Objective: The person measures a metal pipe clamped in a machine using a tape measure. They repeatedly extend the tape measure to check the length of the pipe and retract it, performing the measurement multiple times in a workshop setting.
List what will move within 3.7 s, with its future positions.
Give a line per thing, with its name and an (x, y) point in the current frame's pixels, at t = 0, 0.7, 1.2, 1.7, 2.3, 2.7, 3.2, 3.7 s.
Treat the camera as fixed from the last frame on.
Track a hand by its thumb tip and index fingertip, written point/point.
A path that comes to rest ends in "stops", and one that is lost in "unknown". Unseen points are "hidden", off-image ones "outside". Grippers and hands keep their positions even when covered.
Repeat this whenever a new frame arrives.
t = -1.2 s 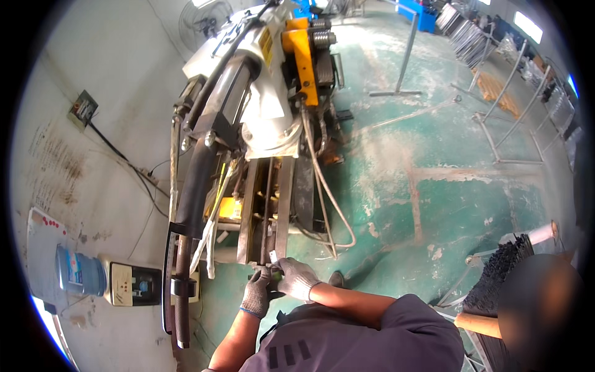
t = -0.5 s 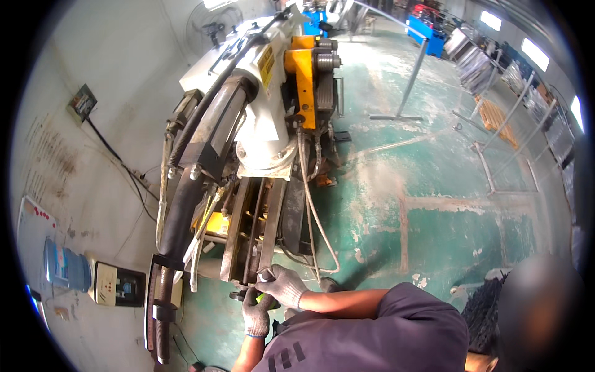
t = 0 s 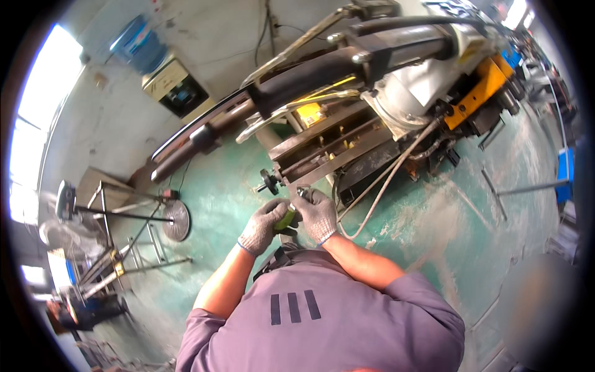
green and black tape measure: (285, 219) (219, 194) (198, 175) (204, 171) (205, 170) (197, 171) (195, 169) (195, 166)
left hand: (287, 204)/(294, 205) (192, 213)/(191, 214) (162, 202)/(159, 204) (164, 200)/(161, 199) (165, 200)/(162, 199) (162, 198)/(160, 200) (160, 195)/(159, 196) (159, 193)/(157, 193)
right hand: (295, 197)/(296, 202) (275, 142)/(280, 153) (256, 132)/(259, 139) (298, 124)/(279, 137) (269, 148)/(267, 143) (258, 123)/(258, 137) (255, 118)/(254, 131) (255, 116)/(258, 128)

